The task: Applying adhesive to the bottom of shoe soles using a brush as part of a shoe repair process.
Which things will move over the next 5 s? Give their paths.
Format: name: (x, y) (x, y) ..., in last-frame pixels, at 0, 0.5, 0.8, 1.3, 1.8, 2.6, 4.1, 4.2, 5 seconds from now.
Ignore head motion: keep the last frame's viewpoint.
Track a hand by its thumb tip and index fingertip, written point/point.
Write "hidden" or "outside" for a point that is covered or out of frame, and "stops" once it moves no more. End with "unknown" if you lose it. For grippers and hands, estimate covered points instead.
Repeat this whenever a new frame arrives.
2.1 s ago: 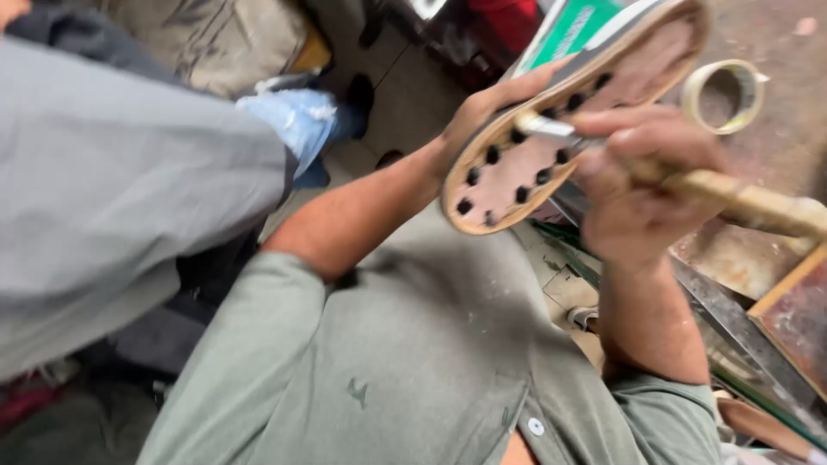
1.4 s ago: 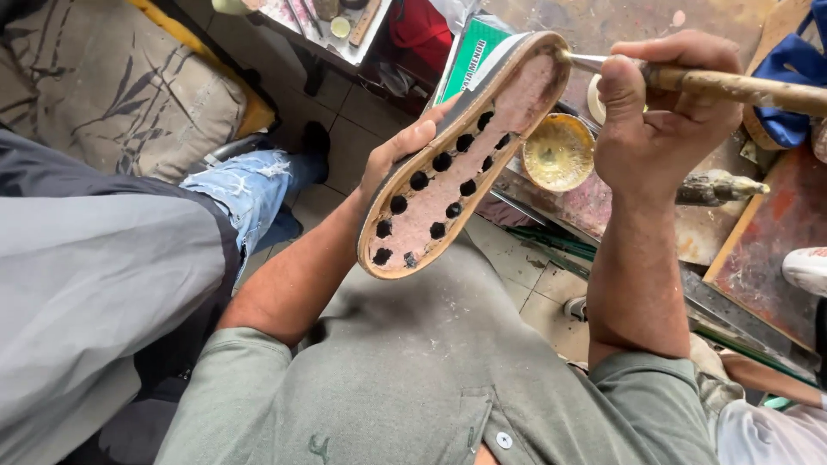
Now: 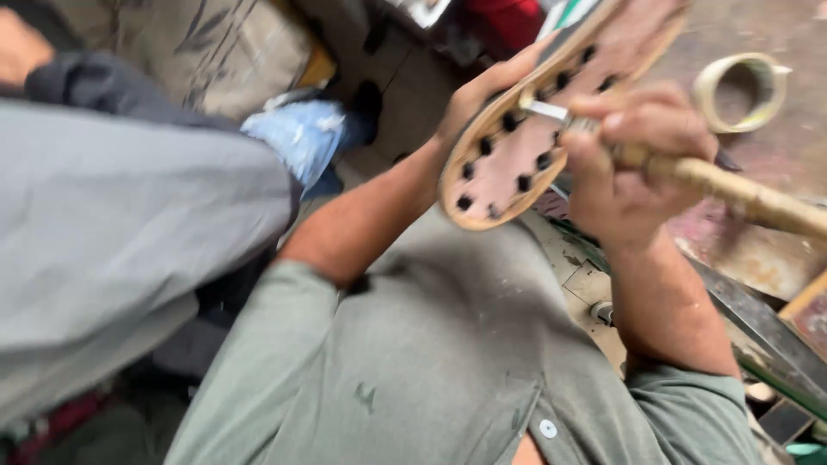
black-edged shoe sole with holes and dark-stained heel: (562, 103) (537, 120) (527, 115) (547, 124) (551, 110) (552, 92) (575, 196) (564, 193) (549, 224)
long wooden-handled brush: (724, 187) (725, 193) outside outside (820, 231) outside outside outside outside
left hand: (531, 62)/(586, 38) (519, 70)/(562, 37) (500, 63)/(567, 59) (506, 61)/(593, 100) (444, 49)/(549, 71) (512, 170)/(509, 39) (528, 106)/(622, 107) (525, 91)/(625, 108) (537, 102)/(620, 150)
right hand: (586, 124)/(625, 133) (549, 168)/(574, 178) (725, 289)/(720, 285) outside (704, 173)/(701, 180) (734, 125)/(745, 130) (675, 130)/(711, 125) (672, 127)/(714, 123) (704, 138)/(722, 139)

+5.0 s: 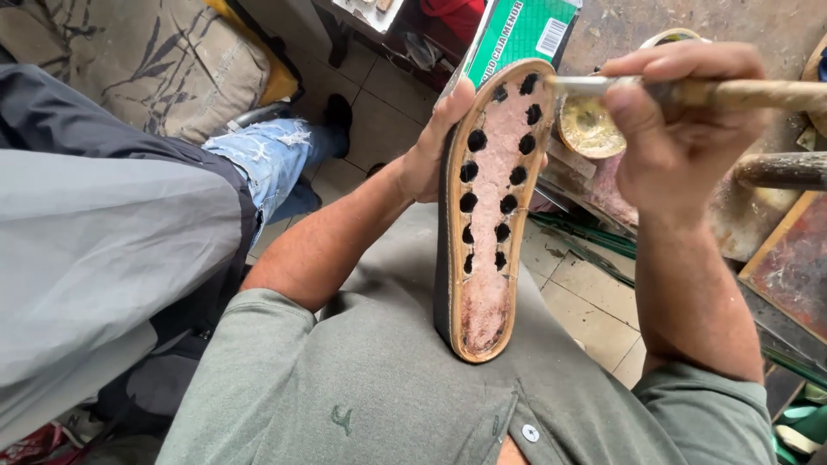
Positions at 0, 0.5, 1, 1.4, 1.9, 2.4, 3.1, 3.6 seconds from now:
black-edged shoe sole with holes and dark-stained heel: (491, 207) (498, 214) (493, 205) (476, 182) (429, 156) (451, 163) (476, 137) (506, 162)
long wooden-handled brush: (749, 94) (728, 125) (717, 130) (784, 130) (691, 68) (760, 148) (725, 156) (709, 176)
left hand: (463, 86)/(553, 128) (480, 81)/(568, 128) (477, 83)/(560, 125) (424, 140)/(526, 156) (380, 135)/(476, 135) (411, 126)/(489, 134) (422, 87)/(512, 122) (474, 91)/(552, 127)
right hand: (622, 108)/(636, 108) (582, 126)/(611, 120) (592, 194)/(600, 181) (646, 106)/(676, 97) (612, 79)/(638, 85) (620, 96)/(639, 90) (655, 143)/(692, 127) (582, 126)/(610, 128)

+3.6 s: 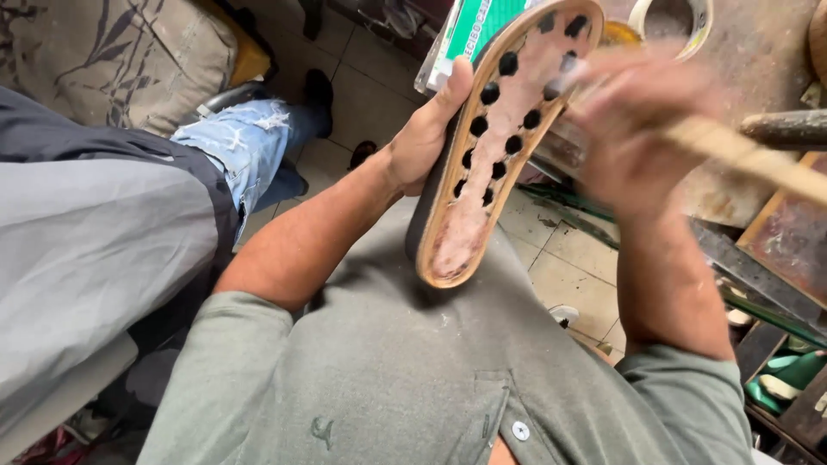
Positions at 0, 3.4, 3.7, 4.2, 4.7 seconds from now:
black-edged shoe sole with holes and dark-stained heel: (501, 139) outside outside outside outside
long wooden-handled brush: (730, 149) (722, 425) (709, 348) (699, 223) (670, 180)
left hand: (464, 61)/(551, 98) outside (726, 20)/outside (491, 179)/(511, 82) outside
right hand: (586, 95)/(618, 97) (660, 320)/(638, 303) (686, 343)/(669, 299) (678, 191)/(677, 166) (661, 173)/(679, 157)

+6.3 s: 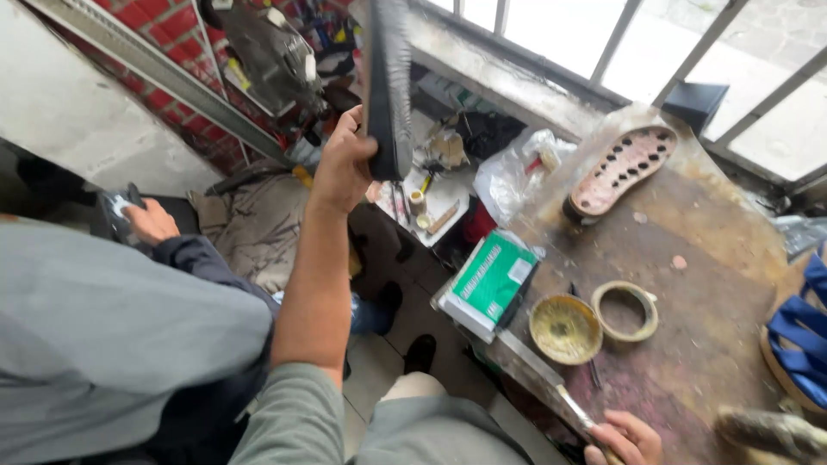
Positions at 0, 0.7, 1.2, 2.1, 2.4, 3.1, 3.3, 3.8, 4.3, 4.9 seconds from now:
black-edged shoe sole with holes and pink filling: (386, 84) (378, 246) (390, 263) (399, 294) (396, 296) (394, 298) (393, 299) (394, 299) (402, 297) (443, 312)
long wooden-handled brush: (605, 450) (680, 389) (610, 408) (610, 408) (610, 408) (610, 408) (610, 408) (610, 408) (610, 408) (638, 368)
dark crusty glue squeeze bottle: (769, 433) (769, 433) (769, 433) (601, 323) (598, 320) (582, 316) (580, 315) (581, 314) (711, 361) (690, 377)
left hand: (377, 142)/(376, 108) (356, 300)/(405, 241) (386, 310)/(417, 294) (382, 348)/(423, 320) (378, 351)/(417, 318) (377, 351)/(413, 318) (376, 353)/(414, 320) (377, 354)/(413, 318) (378, 347)/(423, 319) (412, 336)/(461, 322)
right hand: (588, 442)/(597, 427) (649, 445)/(692, 427) (713, 423)/outside (613, 314)/(596, 297) (613, 313)/(599, 299) (605, 302)/(595, 297) (609, 303)/(596, 300) (616, 310)/(602, 298) (688, 368)/(737, 373) (613, 407)/(640, 412)

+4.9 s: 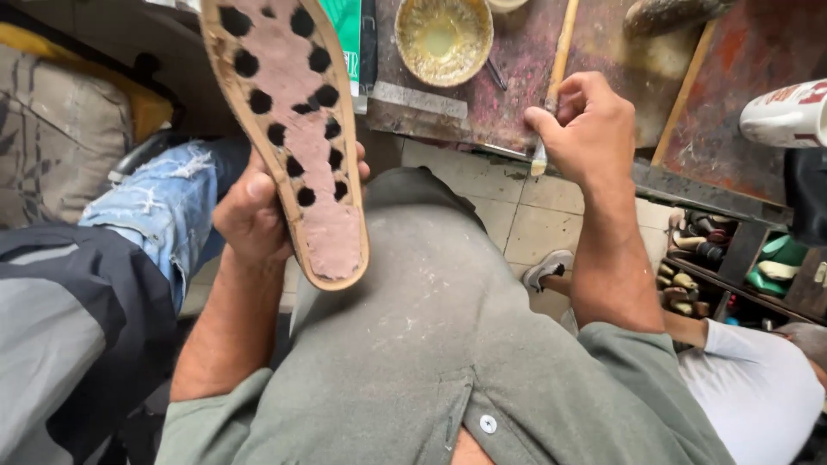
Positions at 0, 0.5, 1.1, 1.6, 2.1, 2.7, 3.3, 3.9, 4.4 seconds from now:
black-edged shoe sole with holes and pink filling: (291, 123) (308, 141) (290, 172) (337, 183) (350, 203) (353, 193) (341, 183) (326, 189) (258, 124)
long wooden-handled brush: (563, 52) (661, 100) outside (455, 236) (481, 199) (486, 265) (472, 288) (461, 125) outside
left hand: (270, 187)/(326, 119) (282, 201)/(308, 105) (267, 226)/(282, 122) (290, 226)/(349, 114) (286, 230)/(365, 129) (295, 210)/(358, 130) (267, 196)/(353, 116) (262, 216)/(343, 103) (210, 160)/(260, 86)
right hand: (531, 111)/(558, 100) (537, 67)/(543, 78) (479, 14)/(498, 10) (437, 164)/(462, 143) (424, 94)/(458, 84) (391, 215)/(395, 213) (381, 246)/(387, 247) (411, 42)/(448, 31) (471, 40)/(482, 30)

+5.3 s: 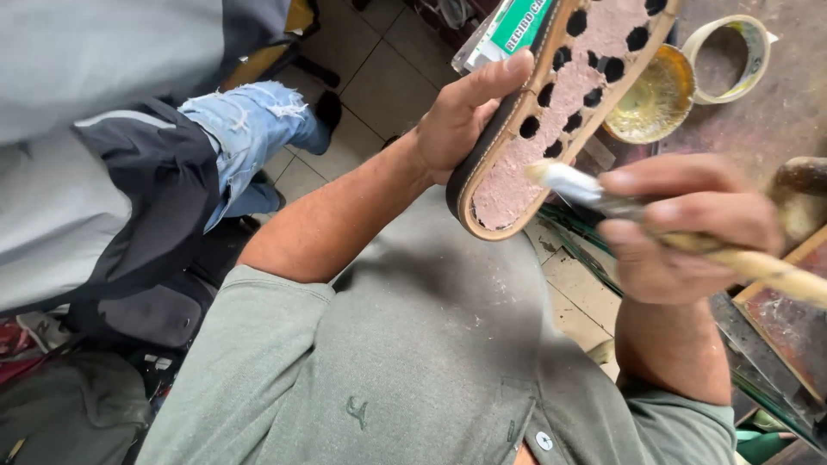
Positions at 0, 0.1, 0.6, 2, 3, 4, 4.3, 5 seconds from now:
black-edged shoe sole with holes and pink filling: (566, 97) (583, 105) (601, 124) (516, 64) (575, 12) (545, 58) (557, 132) (549, 282)
long wooden-handled brush: (762, 267) (745, 250) (778, 282) outside (693, 199) (651, 187) (644, 258) (612, 383)
left hand: (519, 63)/(593, 104) (539, 70)/(594, 121) (534, 73)/(600, 128) (461, 36)/(502, 43) outside outside (536, 59)/(606, 80) (557, 283)/(557, 263)
right hand: (616, 216)/(665, 211) (587, 207)/(622, 204) (640, 230)/(606, 230) (704, 155)/(740, 177) (551, 151)/(601, 136) (510, 149)/(634, 129) (528, 198)/(572, 210) (511, 327)/(541, 338)

